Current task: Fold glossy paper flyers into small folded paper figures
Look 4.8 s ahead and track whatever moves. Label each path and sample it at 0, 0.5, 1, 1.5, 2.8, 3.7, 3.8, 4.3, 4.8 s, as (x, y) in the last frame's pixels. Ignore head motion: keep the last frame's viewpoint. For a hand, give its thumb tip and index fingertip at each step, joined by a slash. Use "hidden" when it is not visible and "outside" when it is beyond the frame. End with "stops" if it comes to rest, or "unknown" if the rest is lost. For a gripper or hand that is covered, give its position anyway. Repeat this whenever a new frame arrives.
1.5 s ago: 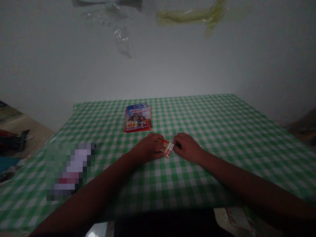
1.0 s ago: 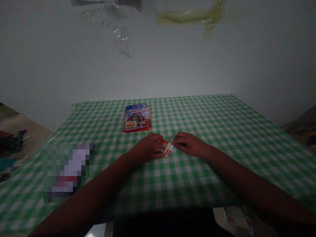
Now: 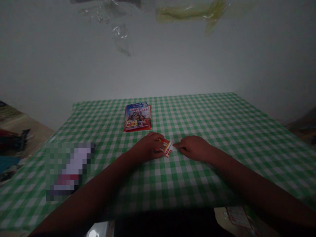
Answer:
right hand: (180, 148)/(172, 147) (177, 151)/(175, 151) (179, 160)/(167, 155) (179, 159)/(167, 155) (178, 159)/(167, 156) (175, 162)/(167, 159) (174, 163)/(167, 161) (176, 163)/(162, 160) (173, 159)/(166, 161)

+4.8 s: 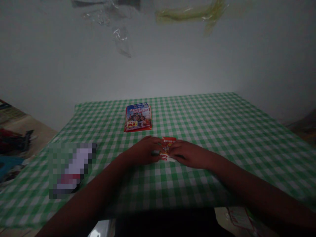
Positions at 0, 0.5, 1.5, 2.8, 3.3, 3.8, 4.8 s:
left hand: (163, 159)/(169, 154) (164, 161)/(166, 154) (168, 161)/(167, 153) (170, 161)/(171, 149) (169, 161)/(171, 149) (169, 161)/(172, 148) (170, 156)/(168, 152)
right hand: (173, 159)/(166, 161) (175, 148)/(177, 137) (178, 137)/(178, 131) (176, 160)/(166, 146) (177, 160)/(168, 146) (176, 160)/(168, 146) (182, 156)/(169, 146)

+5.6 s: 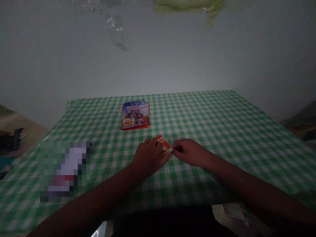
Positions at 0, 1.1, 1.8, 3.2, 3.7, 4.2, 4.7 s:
left hand: (169, 155)/(162, 148) (170, 154)/(163, 147) (169, 155)/(162, 147) (164, 155)/(165, 143) (166, 156)/(166, 143) (166, 159)/(166, 145) (163, 161)/(167, 146)
right hand: (176, 152)/(174, 154) (174, 147)/(173, 149) (178, 149)/(175, 148) (178, 149)/(168, 151) (175, 139)/(170, 132) (172, 139)/(172, 126) (167, 144)/(170, 126)

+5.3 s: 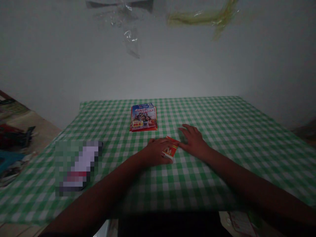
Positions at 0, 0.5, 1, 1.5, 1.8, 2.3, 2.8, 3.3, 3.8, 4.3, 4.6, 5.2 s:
left hand: (172, 164)/(175, 147) (172, 164)/(175, 145) (172, 164)/(175, 147) (172, 164)/(175, 146) (172, 163)/(174, 143) (171, 164)/(172, 145) (174, 160)/(174, 147) (171, 157)/(174, 149) (166, 164)/(172, 149) (163, 158)/(167, 137) (161, 156)/(167, 140) (163, 151)/(167, 142)
right hand: (176, 143)/(179, 129) (176, 146)/(179, 129) (172, 151)/(175, 132) (181, 138)/(181, 125) (175, 164)/(166, 149) (185, 150)/(179, 145) (186, 153)/(178, 150) (181, 155)/(175, 152) (185, 144)/(182, 140) (179, 150)/(175, 139) (178, 153)/(172, 140) (178, 152)/(170, 139)

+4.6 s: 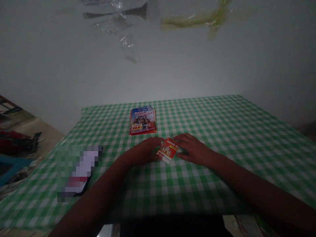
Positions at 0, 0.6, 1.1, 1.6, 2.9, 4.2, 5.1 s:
small folded red and white flyer: (167, 150) (170, 149) (171, 148) (172, 146) (169, 144) (166, 141) (166, 142)
left hand: (160, 159)/(166, 143) (162, 154)/(166, 145) (167, 152)/(168, 142) (172, 157)/(172, 149) (166, 158)/(170, 156) (166, 151)/(165, 148) (165, 151)/(167, 146)
right hand: (178, 155)/(171, 143) (177, 155)/(169, 142) (176, 155)/(170, 137) (177, 150)/(172, 146) (176, 149)/(174, 151) (173, 160)/(167, 146) (173, 161)/(167, 147)

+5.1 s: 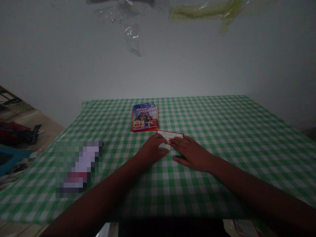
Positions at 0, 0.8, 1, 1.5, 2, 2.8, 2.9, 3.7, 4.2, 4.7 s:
left hand: (167, 150)/(169, 145) (166, 150)/(172, 138) (168, 150)/(171, 138) (167, 151)/(171, 138) (170, 152)/(170, 140) (167, 151)/(172, 144) stops
right hand: (175, 160)/(169, 145) (175, 160)/(169, 145) (175, 162)/(168, 149) (181, 149)/(178, 145) (185, 144)/(178, 139) (182, 158)/(172, 153) (182, 156)/(172, 152) (186, 145)/(177, 140) (190, 140)/(182, 134) (182, 154)/(172, 149)

